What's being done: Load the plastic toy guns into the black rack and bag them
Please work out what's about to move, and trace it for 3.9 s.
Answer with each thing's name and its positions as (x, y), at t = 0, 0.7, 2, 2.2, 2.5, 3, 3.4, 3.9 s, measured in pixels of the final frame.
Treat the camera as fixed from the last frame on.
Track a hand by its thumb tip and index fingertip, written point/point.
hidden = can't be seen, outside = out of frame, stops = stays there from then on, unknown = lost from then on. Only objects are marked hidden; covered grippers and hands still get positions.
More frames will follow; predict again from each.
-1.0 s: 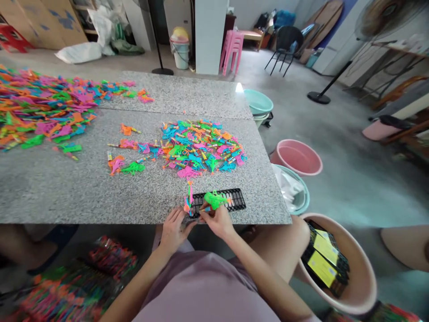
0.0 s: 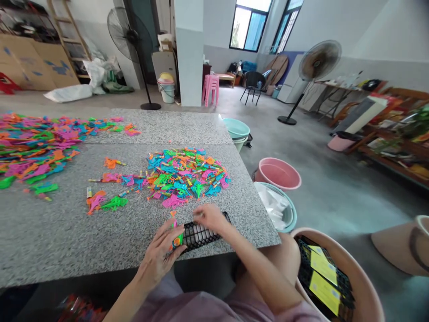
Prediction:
green toy gun: (179, 238) (180, 241) (176, 234) (177, 230) (176, 232) (174, 231) stops
blue and green toy gun: hidden (195, 215) (178, 222) (178, 218) (177, 219) (174, 218) (173, 218) (172, 220)
blue toy gun: hidden hidden hidden (200, 197) (200, 197) (195, 230) (179, 234) (177, 237)
left hand: (181, 243)/(183, 229) (177, 250)/(184, 242) (177, 247)/(182, 234) (176, 247)/(182, 236) (177, 246)/(182, 237) (177, 247)/(181, 235) (180, 250)/(180, 230) (176, 244)/(178, 233)
right hand: (195, 221)/(191, 217) (194, 211)/(190, 212) (207, 196)/(204, 197) (206, 202)/(203, 199) (215, 195)/(209, 193) (185, 249)/(184, 247) (181, 249)/(180, 243) (242, 192)/(238, 187)

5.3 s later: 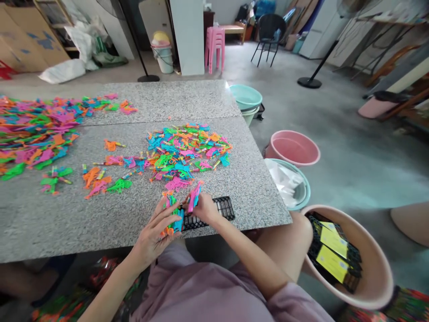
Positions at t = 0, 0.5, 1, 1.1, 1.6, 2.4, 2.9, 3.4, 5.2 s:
pink and blue toy gun: (194, 198) (179, 206) (192, 196) (194, 195) (178, 207) (172, 204) (171, 205) (170, 204) hidden
green and blue toy gun: hidden hidden hidden hidden hidden (200, 209) (184, 217) (180, 217) (177, 219)
green and pink toy gun: hidden hidden hidden hidden hidden (205, 170) (205, 170) (222, 166) (177, 204)
left hand: (177, 230)/(180, 221) (175, 230)/(181, 221) (174, 230)/(178, 222) (174, 230)/(179, 222) (175, 231)/(182, 221) (177, 229)/(179, 221) (182, 227)/(183, 211) (179, 225)/(181, 216) (179, 225)/(180, 218)
right hand: (185, 208)/(183, 203) (182, 204)/(179, 202) (182, 205)/(184, 204) (182, 204)/(184, 203) (186, 203)/(183, 200) (186, 226)/(191, 222) (187, 226)/(184, 219) (228, 174)/(218, 172) (183, 199)/(177, 195)

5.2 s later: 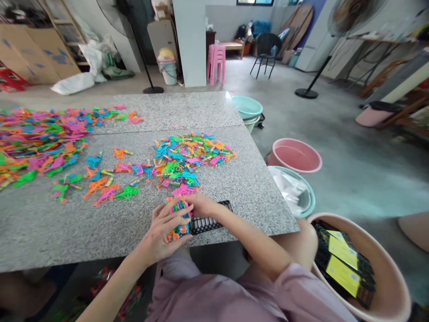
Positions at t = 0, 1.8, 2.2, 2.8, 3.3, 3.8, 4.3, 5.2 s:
pink toy gun: (184, 191) (184, 191) (210, 187) (229, 177) (225, 185) (195, 199) (185, 204) (185, 204)
blue and pink toy gun: hidden hidden hidden hidden hidden (229, 186) (229, 186) (202, 216)
right hand: (189, 206)/(184, 201) (192, 209)/(190, 203) (216, 182)/(208, 183) (212, 180)/(221, 175) (221, 198)/(222, 198) (190, 210)/(189, 206) (194, 206)/(191, 197) (194, 230)/(194, 231)

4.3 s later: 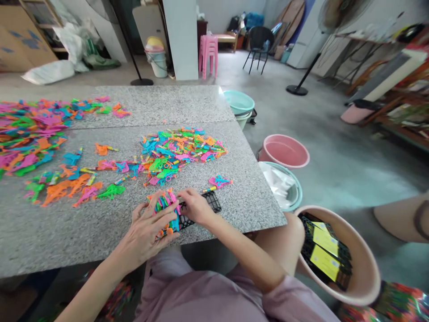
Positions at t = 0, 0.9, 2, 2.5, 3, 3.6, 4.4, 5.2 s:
blue and pink toy gun: (220, 182) (191, 212) (175, 218) stops
blue toy gun: hidden hidden (213, 155) (213, 155) (215, 153) (208, 206) (202, 195) (189, 198)
right hand: (183, 203)/(180, 193) (183, 226)/(183, 227) (233, 173)/(220, 166) (236, 180)/(231, 177) (219, 163)/(218, 165) (203, 208)/(200, 205) (191, 214)/(193, 210) unknown

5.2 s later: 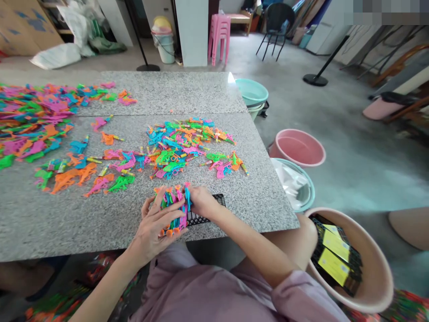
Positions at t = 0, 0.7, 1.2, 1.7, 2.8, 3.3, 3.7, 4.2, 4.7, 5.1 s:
blue toy gun: (199, 197) (184, 201) (184, 198) (183, 199) hidden hidden hidden hidden hidden hidden
orange toy gun: (236, 163) (235, 165) (197, 213) (189, 217) (181, 215) (181, 215) (181, 215) (178, 218) stops
green toy gun: hidden hidden (215, 160) (215, 160) (214, 157) (216, 166) (223, 169) (191, 197) (186, 199) (185, 200)
pink and orange toy gun: hidden hidden hidden hidden hidden hidden (229, 169) (226, 167) (226, 167) (220, 169)
left hand: (184, 226)/(184, 216) (184, 229)/(193, 204) (186, 223)/(194, 210) (189, 224)/(199, 211) unknown

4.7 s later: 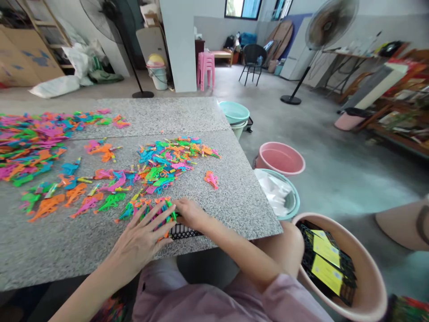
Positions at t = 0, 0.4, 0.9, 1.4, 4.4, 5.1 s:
bunch of colorful toy guns: (62, 197) (62, 197) (62, 197) (60, 196) (156, 196) (156, 189)
orange toy gun: (107, 154) (107, 154) (107, 154) (107, 154) (121, 156) hidden
left hand: (173, 237)/(178, 225) (148, 198)/(149, 186) (95, 162)/(92, 163) (86, 187)/(74, 184) (127, 149)/(125, 150) unknown
right hand: (178, 213)/(176, 202) (217, 187)/(214, 189) (192, 182)/(192, 183) (210, 183)/(213, 181) (214, 184)/(212, 182) (212, 181)/(211, 182)

